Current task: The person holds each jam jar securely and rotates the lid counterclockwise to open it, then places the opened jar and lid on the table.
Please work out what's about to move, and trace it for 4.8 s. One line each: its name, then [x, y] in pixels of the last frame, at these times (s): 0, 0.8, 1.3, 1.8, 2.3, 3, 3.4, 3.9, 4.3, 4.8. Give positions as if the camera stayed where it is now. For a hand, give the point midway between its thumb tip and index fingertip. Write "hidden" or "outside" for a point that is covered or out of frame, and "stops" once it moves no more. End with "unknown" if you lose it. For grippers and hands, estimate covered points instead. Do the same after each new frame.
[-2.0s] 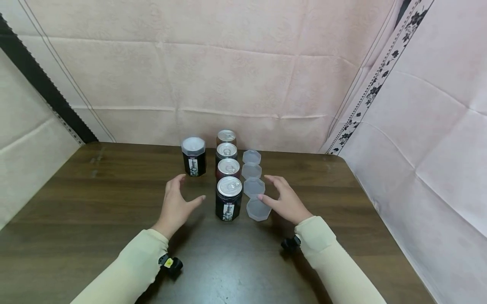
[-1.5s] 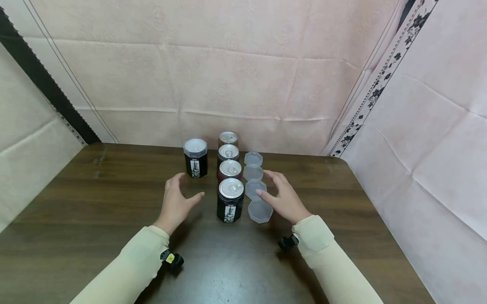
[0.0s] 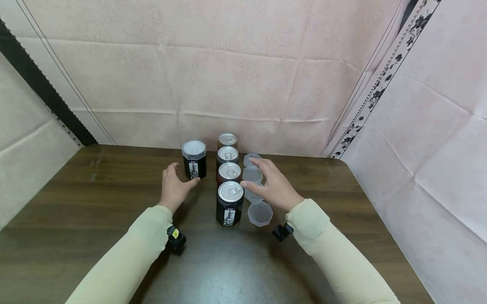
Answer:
left hand: [186, 171] [187, 163] [188, 162] [190, 161] [192, 160] [191, 161] [191, 162] [193, 158] stops
right hand: [244, 170] [239, 159] [232, 152] [225, 147] [222, 143] [219, 140] [218, 140] [217, 143] stops

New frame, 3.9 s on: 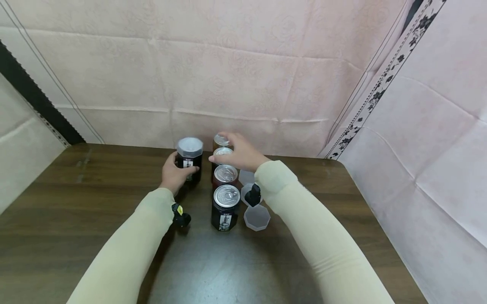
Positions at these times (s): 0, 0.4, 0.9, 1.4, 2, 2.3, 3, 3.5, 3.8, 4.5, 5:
black jam jar with white label: [189, 160] [191, 160] [190, 161] [190, 166] [193, 171] [192, 175] [194, 183] [195, 187] [196, 188] [201, 193] [203, 197]
translucent octagonal plastic lid: [190, 146] [192, 145] [192, 145] [192, 151] [196, 159] [198, 163] [203, 175] [205, 178] [207, 179] [210, 183] [213, 187]
left hand: [187, 159] [188, 158] [186, 159] [186, 164] [189, 172] [190, 176] [191, 186] [194, 190] [196, 191] [201, 195] [203, 199]
right hand: [213, 145] [213, 145] [213, 146] [214, 150] [209, 159] [203, 161] [196, 168] [197, 173] [197, 175] [200, 180] [202, 186]

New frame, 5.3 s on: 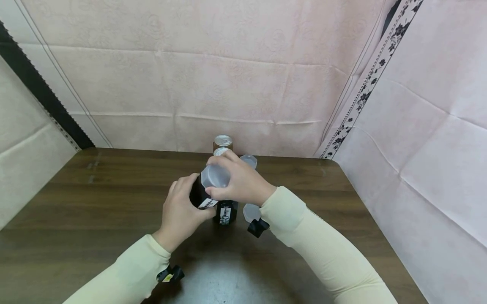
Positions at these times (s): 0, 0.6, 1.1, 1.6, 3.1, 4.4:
black jam jar with white label: [208, 189] [213, 193] [218, 201] [221, 206] [226, 220] [226, 228]
translucent octagonal plastic lid: [215, 177] [222, 180] [227, 187] [230, 192] [238, 203] [256, 198]
left hand: [207, 191] [212, 195] [218, 203] [221, 208] [225, 218] [224, 228]
right hand: [206, 178] [211, 184] [217, 190] [220, 194] [229, 205] [249, 197]

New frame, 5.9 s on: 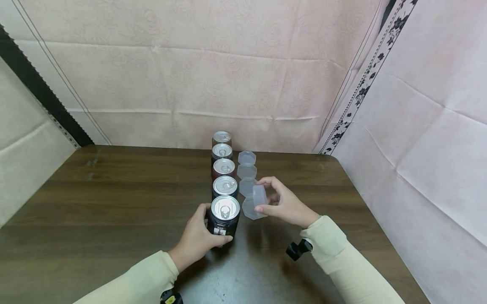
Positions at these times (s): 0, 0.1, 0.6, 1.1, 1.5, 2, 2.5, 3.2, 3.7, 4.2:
translucent octagonal plastic lid: [260, 198] [260, 199] [260, 200] [258, 202] [259, 204] [260, 204] [262, 208] [262, 216] [260, 220] [260, 227]
right hand: [255, 195] [255, 195] [256, 197] [253, 200] [253, 201] [254, 200] [256, 202] [257, 211] [258, 216] [259, 224]

